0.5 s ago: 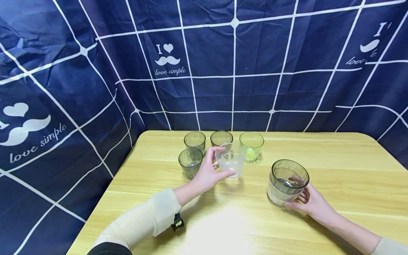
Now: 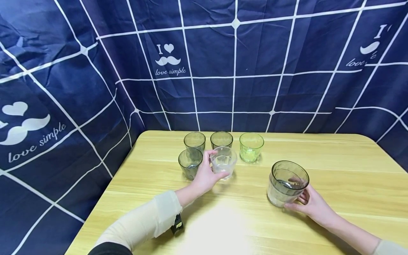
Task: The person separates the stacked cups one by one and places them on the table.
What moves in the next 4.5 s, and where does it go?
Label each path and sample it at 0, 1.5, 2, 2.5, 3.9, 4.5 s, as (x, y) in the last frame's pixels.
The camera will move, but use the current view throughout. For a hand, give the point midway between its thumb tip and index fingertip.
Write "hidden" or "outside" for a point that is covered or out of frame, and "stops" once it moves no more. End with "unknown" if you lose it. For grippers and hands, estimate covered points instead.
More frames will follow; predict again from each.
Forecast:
left hand: (229, 164) (248, 145) (277, 158) (288, 171) (293, 179) (293, 172)

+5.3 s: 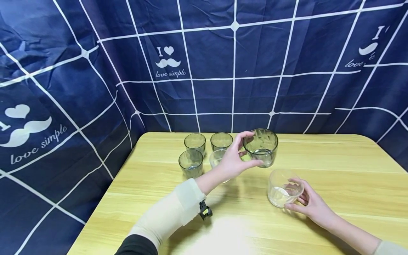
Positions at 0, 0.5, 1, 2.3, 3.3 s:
smoky gray plastic cup: (261, 148) (255, 155) (258, 164) stops
clear plastic cup: (284, 188) (284, 188) (284, 188) (287, 184) (294, 167)
left hand: (266, 149) (261, 155) (263, 163) (262, 167) (262, 167)

